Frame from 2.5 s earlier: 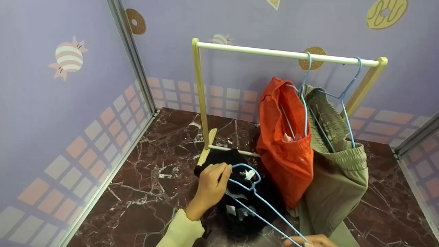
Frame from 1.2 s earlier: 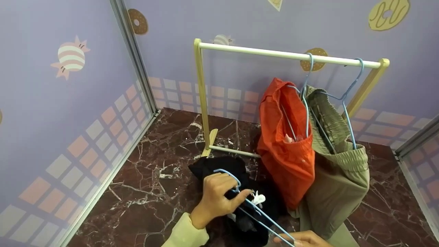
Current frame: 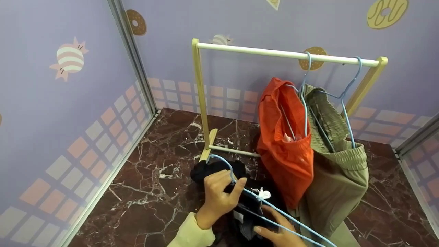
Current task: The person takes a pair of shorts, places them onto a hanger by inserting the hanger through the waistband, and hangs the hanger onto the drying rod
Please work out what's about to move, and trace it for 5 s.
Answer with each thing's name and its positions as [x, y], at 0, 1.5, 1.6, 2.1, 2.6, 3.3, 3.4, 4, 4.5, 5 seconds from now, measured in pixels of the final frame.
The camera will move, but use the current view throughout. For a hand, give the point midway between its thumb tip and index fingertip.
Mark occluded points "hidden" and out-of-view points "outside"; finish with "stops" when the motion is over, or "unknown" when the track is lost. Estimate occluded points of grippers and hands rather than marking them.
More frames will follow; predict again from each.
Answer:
light blue hanger: [241, 195] [233, 186] [233, 186] [232, 185] [233, 186] [233, 187] [233, 187] [237, 189] stops
left hand: [236, 181] [218, 171] [218, 170] [219, 169] [221, 170] [223, 173] [222, 174] [228, 178] stops
right hand: [256, 213] [281, 209] [284, 208] [294, 203] [300, 199] [310, 195] [309, 196] [306, 195] [298, 194] [294, 195]

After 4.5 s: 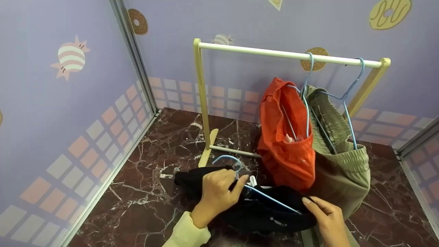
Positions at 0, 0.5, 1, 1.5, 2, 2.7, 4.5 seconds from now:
black shorts: [250, 210] [247, 213] [243, 211] [241, 216] [239, 219] [242, 214] [258, 193]
light blue hanger: [241, 189] [240, 189] [232, 186] [235, 190] [238, 192] [240, 190] [271, 161]
left hand: [235, 179] [232, 177] [224, 172] [229, 177] [232, 179] [226, 175] [226, 152]
right hand: [299, 195] [295, 196] [294, 207] [283, 219] [276, 217] [283, 215] [308, 205]

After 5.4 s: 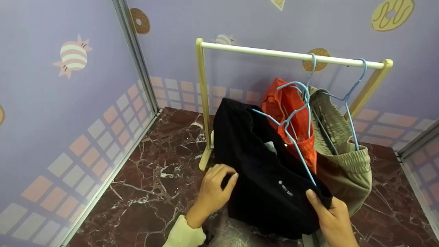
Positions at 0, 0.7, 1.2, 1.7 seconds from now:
black shorts: [264, 175] [259, 161] [251, 143] hidden
light blue hanger: [281, 132] [272, 109] [261, 92] hidden
left hand: [235, 172] [240, 186] [241, 190] unknown
right hand: [305, 186] [288, 163] [274, 141] unknown

